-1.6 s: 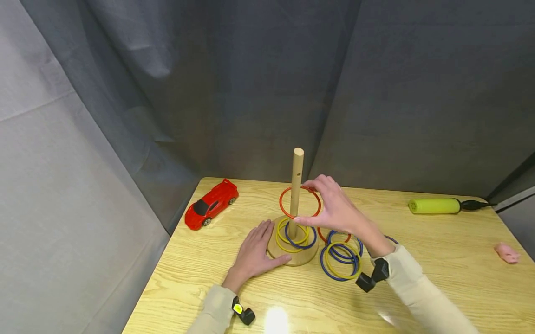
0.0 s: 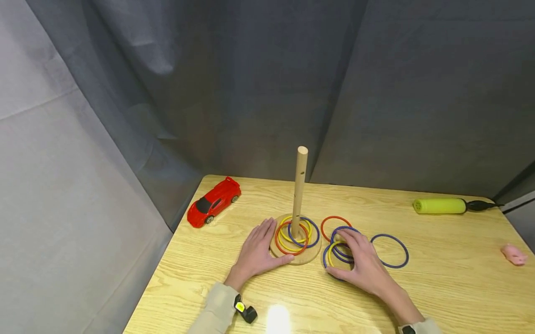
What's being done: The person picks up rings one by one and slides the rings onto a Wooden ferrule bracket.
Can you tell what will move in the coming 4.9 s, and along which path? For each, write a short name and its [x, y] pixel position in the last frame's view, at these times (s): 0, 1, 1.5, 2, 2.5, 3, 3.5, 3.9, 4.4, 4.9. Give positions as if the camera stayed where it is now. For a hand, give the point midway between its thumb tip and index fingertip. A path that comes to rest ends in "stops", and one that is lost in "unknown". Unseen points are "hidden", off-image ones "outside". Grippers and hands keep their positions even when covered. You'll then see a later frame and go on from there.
yellow plastic ring: [344, 259] [346, 260] [346, 260] [347, 260] [348, 255] [346, 250] [345, 237] [348, 221] [346, 199] [345, 178]
right hand: [338, 248] [350, 257] [349, 258] [350, 258] [351, 253] [348, 248] [348, 235] [351, 220] [349, 198] [349, 178]

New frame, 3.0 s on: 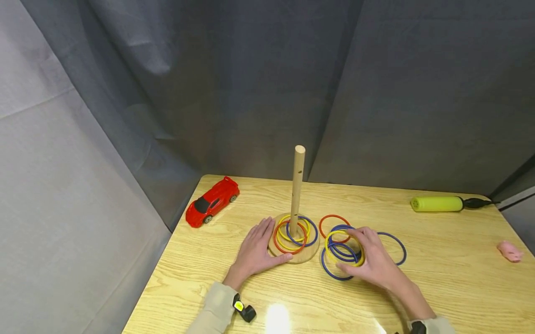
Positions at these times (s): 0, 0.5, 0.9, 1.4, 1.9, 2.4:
yellow plastic ring: [344, 249] [343, 235] [346, 220] [344, 198] [343, 177] [330, 156]
right hand: [346, 246] [346, 234] [348, 218] [346, 197] [346, 177] [334, 158]

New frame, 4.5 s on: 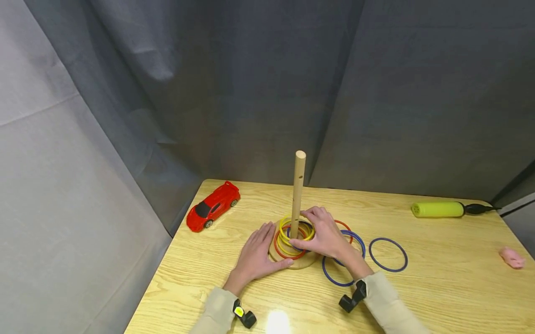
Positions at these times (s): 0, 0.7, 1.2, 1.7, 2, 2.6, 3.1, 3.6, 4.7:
right hand: [301, 226] [299, 229] [316, 229] [350, 235] [374, 242] [393, 252] stops

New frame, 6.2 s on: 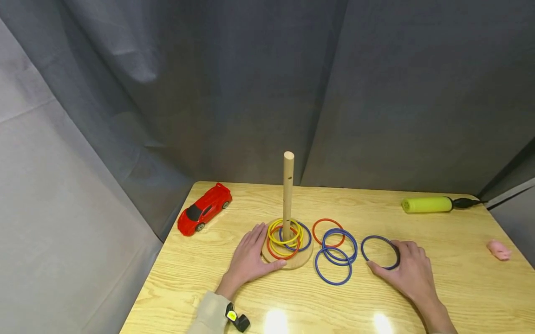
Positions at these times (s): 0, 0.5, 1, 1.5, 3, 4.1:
blue plastic ring: [380, 252] [380, 252] [381, 252] [380, 253] [384, 250] [370, 208]
right hand: [385, 252] [385, 251] [386, 251] [385, 252] [388, 249] [376, 210]

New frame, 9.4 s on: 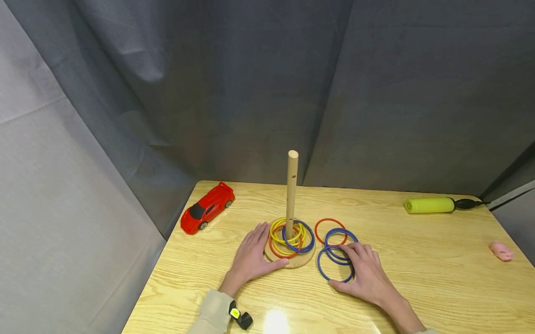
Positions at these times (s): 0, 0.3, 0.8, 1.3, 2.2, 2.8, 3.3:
blue plastic ring: [335, 264] [335, 264] [338, 260] [341, 246] [340, 222] [337, 194] [326, 171]
right hand: [339, 262] [339, 261] [342, 257] [345, 244] [346, 220] [341, 193] [332, 170]

